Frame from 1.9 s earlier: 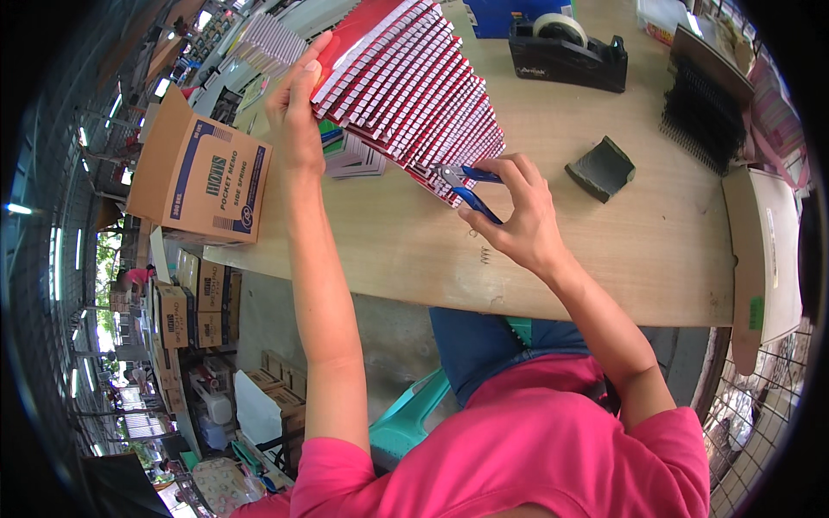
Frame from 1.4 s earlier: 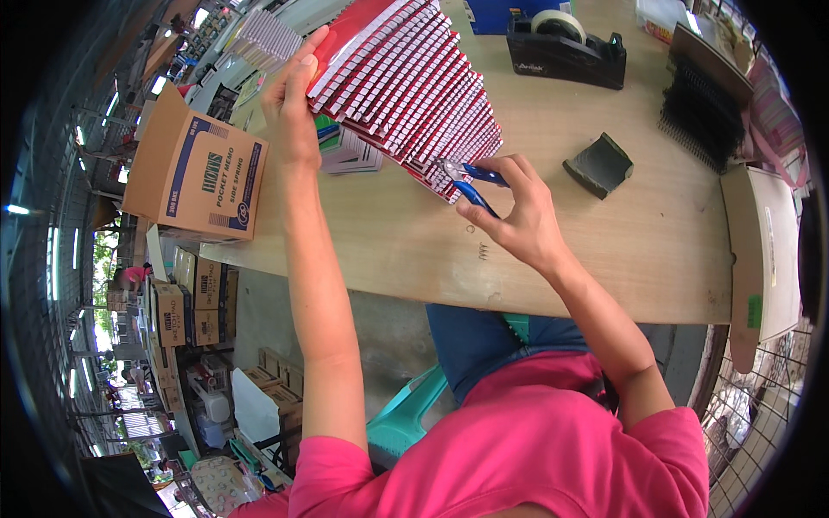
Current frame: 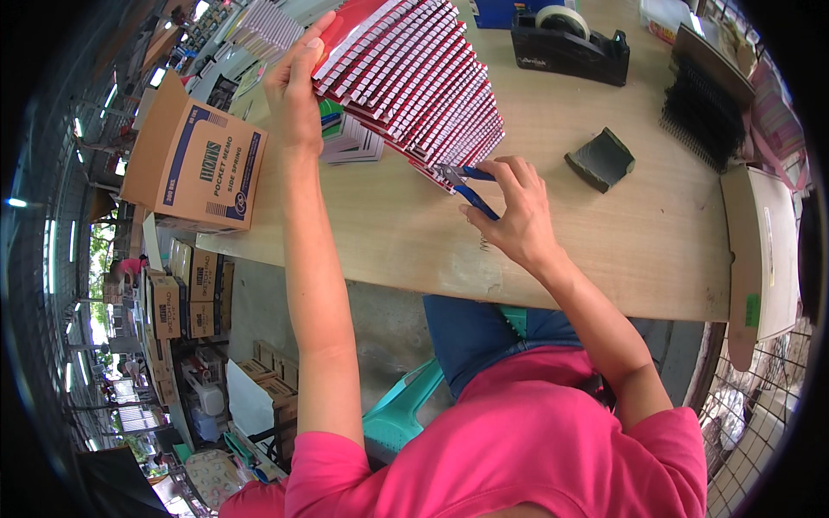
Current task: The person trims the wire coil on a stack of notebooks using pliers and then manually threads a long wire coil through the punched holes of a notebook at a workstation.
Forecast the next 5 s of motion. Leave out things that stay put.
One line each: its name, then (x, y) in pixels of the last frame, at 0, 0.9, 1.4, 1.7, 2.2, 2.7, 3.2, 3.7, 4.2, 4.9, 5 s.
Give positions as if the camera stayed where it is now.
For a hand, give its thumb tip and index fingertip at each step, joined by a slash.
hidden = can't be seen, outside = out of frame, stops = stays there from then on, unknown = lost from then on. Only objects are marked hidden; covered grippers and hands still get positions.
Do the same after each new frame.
stack of red spiral notebooks: (409, 83) (411, 90) (411, 95) (417, 106) (420, 114) (424, 120) (426, 126) (430, 135) (435, 139) (435, 149) (434, 151)
blue-handled pliers: (464, 183) (472, 184) (469, 183) (482, 193) (471, 189) (466, 194) (470, 197) (469, 191) (473, 191) (477, 197) (475, 198)
left hand: (311, 40)/(327, 19) (310, 41)/(327, 19) (310, 38)/(330, 16) (314, 37)/(332, 18) (312, 32)/(334, 14) (315, 29)/(337, 14) (312, 30)/(334, 14) stops
right hand: (471, 205)/(481, 168) (480, 206)/(485, 168) (479, 197)/(482, 165) (484, 184)/(480, 191) (475, 202)/(483, 180) (472, 214)/(483, 176) (474, 206)/(484, 188) (477, 199)/(487, 190) (484, 198)/(490, 192) (487, 210)/(491, 181) (487, 210)/(490, 181)

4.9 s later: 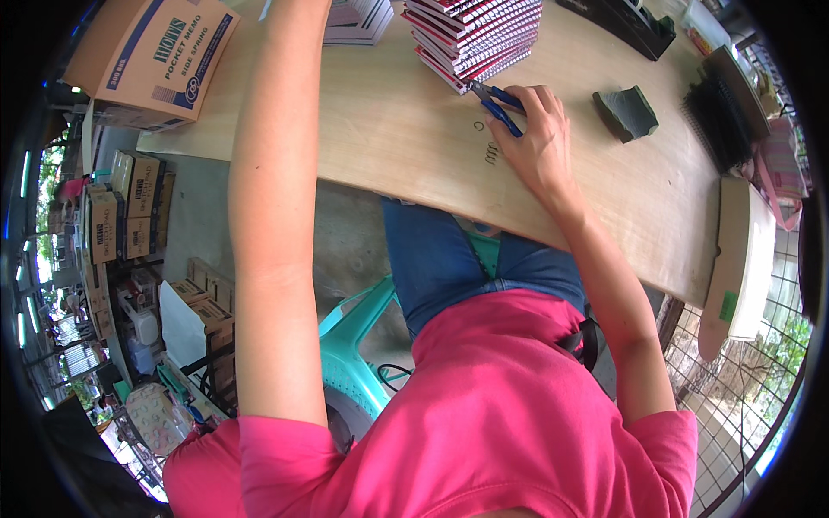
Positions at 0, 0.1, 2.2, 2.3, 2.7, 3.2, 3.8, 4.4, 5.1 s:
stack of red spiral notebooks: (471, 32) (469, 34) (463, 42) (464, 31) outside outside outside (532, 51) outside
blue-handled pliers: (494, 102) (491, 103) (485, 105) (518, 102) (589, 150) stops
right hand: (495, 123)/(507, 93) (494, 123)/(506, 93) (492, 116)/(507, 104) (496, 98)/(515, 105) (549, 174)/(573, 129) (511, 113)/(515, 109) (610, 46)/(584, 54) (542, 53)/(510, 61) outside

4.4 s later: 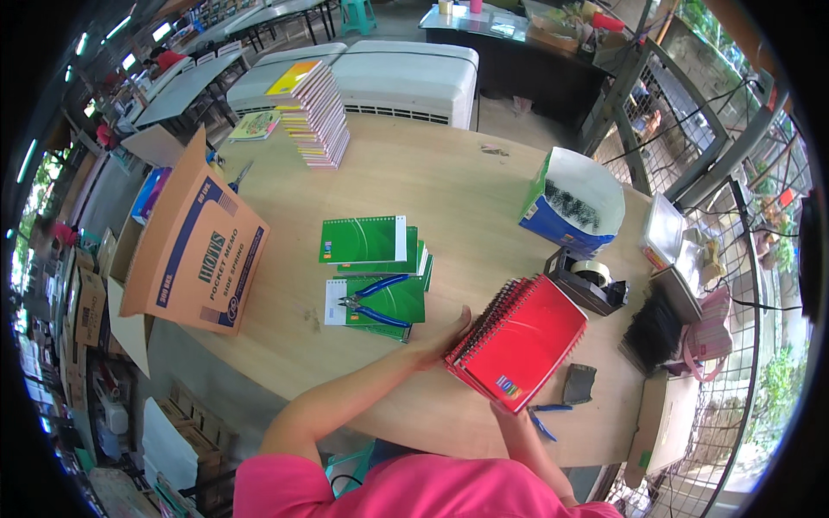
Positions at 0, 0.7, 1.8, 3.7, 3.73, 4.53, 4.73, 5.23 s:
stack of red spiral notebooks: (516, 342) (506, 206) (361, 118) (351, 121) stops
blue-handled pliers: (372, 303) (372, 303) (372, 303) (372, 303) (372, 303) (372, 303) (536, 343) (559, 260)
stack of green unbound notebooks: (377, 308) (377, 308) (377, 308) (511, 368) (513, 366) (531, 344) stops
stack of green unbound notebooks: (370, 245) (370, 245) (370, 245) (516, 299) (520, 298) (537, 285) stops
green pocket notebook: (374, 300) (374, 300) (374, 300) (520, 362) (523, 362) (544, 344) stops
left hand: (469, 305)/(497, 320) (466, 197)/(501, 207) (337, 147)/(354, 149) (449, 349)/(475, 343) (450, 348)/(476, 342) (455, 450)/(460, 439) (449, 445)/(455, 434) (459, 446)/(465, 434)
right hand: (523, 350)/(498, 338) (529, 216)/(503, 215) (398, 112)/(372, 125) (509, 269)/(502, 281) (513, 269)/(507, 279) (582, 399)/(593, 388) (552, 367)/(562, 355) (569, 287)/(576, 280)

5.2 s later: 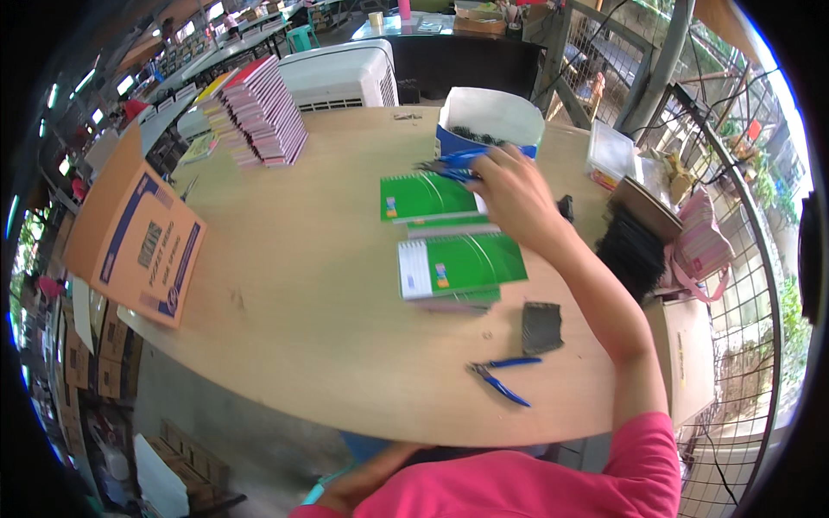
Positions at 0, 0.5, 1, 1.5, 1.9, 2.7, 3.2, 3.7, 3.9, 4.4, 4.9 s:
blue-handled pliers: (453, 164) (470, 192) stops
curved dark rubber pad: (541, 328) (541, 328) (555, 315) (589, 309) (589, 309) (589, 309) (589, 309) (589, 309) (589, 309) (589, 309) (571, 351)
green pocket notebook: (461, 264) (453, 252) (424, 254) (479, 374) (496, 373) stops
black wire coil: hidden hidden hidden hidden (620, 312) (553, 356) (551, 373) (545, 369) (541, 378) (538, 372) (562, 378)
left hand: (431, 442)/(437, 427) (415, 252)/(378, 236) (397, 252)/(371, 238) (448, 374)/(425, 351) (476, 373)/(477, 363) (477, 368)/(476, 362) (479, 367)/(475, 362) (477, 369)/(477, 364) (475, 368)/(475, 365) (493, 371)/(473, 362) (499, 376)/(471, 363)
right hand: (476, 194)/(482, 184) (505, 249)/(525, 221) (524, 334)/(532, 309) (517, 375)/(535, 332) (507, 367)/(511, 348) (551, 357)/(547, 345) (538, 375)/(536, 367) (528, 380)/(533, 368) (527, 380)/(532, 368) (526, 383)/(523, 356) (580, 356)/(555, 329)

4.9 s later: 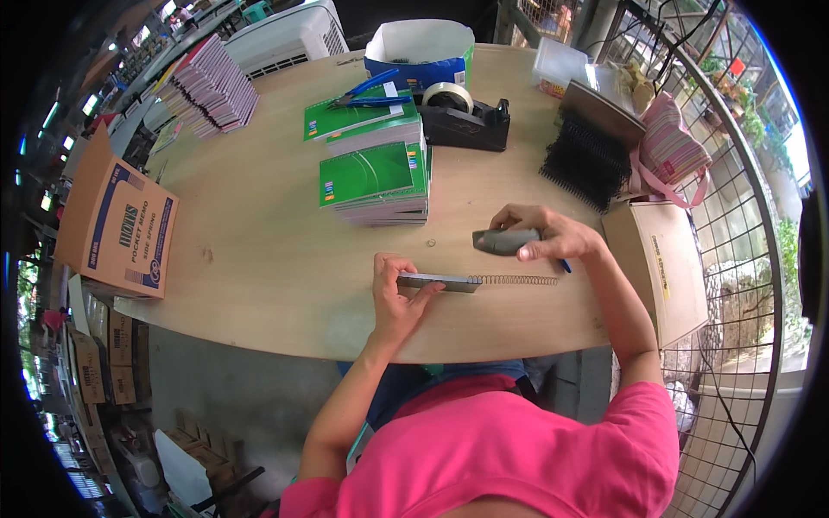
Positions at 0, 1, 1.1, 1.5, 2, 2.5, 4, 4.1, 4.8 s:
blue-handled pliers: (565, 264) (565, 264) (565, 264) (565, 264) (552, 226) (461, 247) (539, 235) (539, 247) (554, 252)
curved dark rubber pad: (505, 241) (484, 266) (478, 252) (464, 260) (458, 247) stops
green pocket notebook: (438, 284) (462, 289) (462, 287) (465, 287) (461, 286) (448, 289) (308, 308) stops
green pocket notebook: (367, 174) (367, 174) (367, 174) (367, 174) (367, 174) (367, 174) (367, 174) (367, 174) (334, 185)
black wire coil: (512, 280) (506, 290) (497, 293) (484, 288) (468, 271) (459, 271) (294, 294) stops
left hand: (444, 284)/(410, 271) (467, 287)/(436, 271) (459, 284)/(429, 266) (428, 277)/(422, 269) (421, 275)/(413, 262) (419, 270)/(397, 235) (299, 324)/(285, 309) (296, 333)/(279, 319) (306, 202)/(289, 186)
right hand: (523, 250)/(497, 227) (479, 277)/(465, 264) (481, 262)/(471, 248) (469, 268)/(461, 256) (544, 238)/(566, 213) (482, 254)/(465, 224) (540, 247)/(548, 226) (543, 255)/(554, 231) (565, 193)/(569, 184)

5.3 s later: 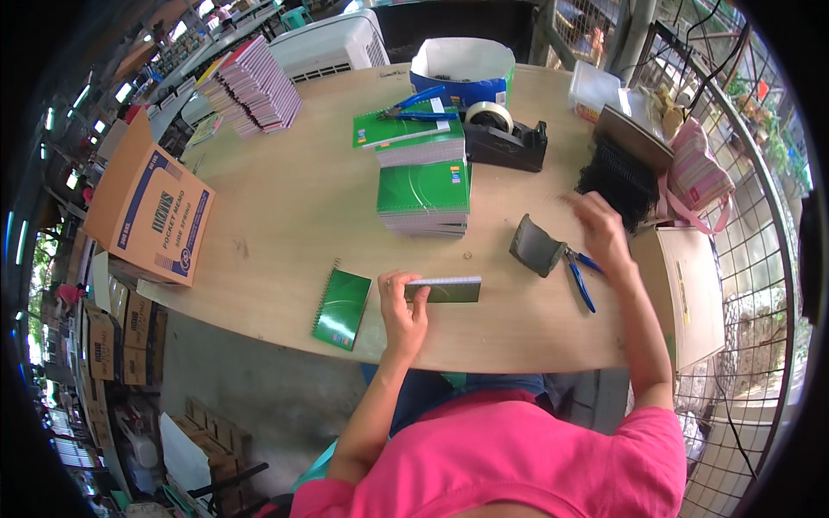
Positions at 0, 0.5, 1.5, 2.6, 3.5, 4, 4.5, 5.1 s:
curved dark rubber pad: (538, 246) (538, 246) (538, 246) (520, 254) (524, 279) (519, 260) (488, 275) (499, 265)
green pocket notebook: (443, 290) (460, 297) (463, 296) (466, 294) (475, 297) (480, 301) (490, 298) (481, 301)
black wire coil: (583, 207) (511, 281) (523, 292) (537, 303) (536, 303) (526, 309) (510, 306) (492, 282)
left hand: (426, 288)/(418, 275) (453, 291)/(439, 283) (456, 294)/(448, 287) (479, 297)/(452, 281) (491, 303)/(461, 285) (471, 297)/(448, 283) (450, 286)/(447, 277) (446, 287)/(424, 256)
right hand: (574, 221)/(565, 206) (512, 284)/(507, 276) (507, 300)/(509, 281) (524, 278)/(514, 249) (532, 279)/(519, 277) (524, 277)/(512, 270) (505, 275)/(497, 270) (576, 277)/(592, 251)

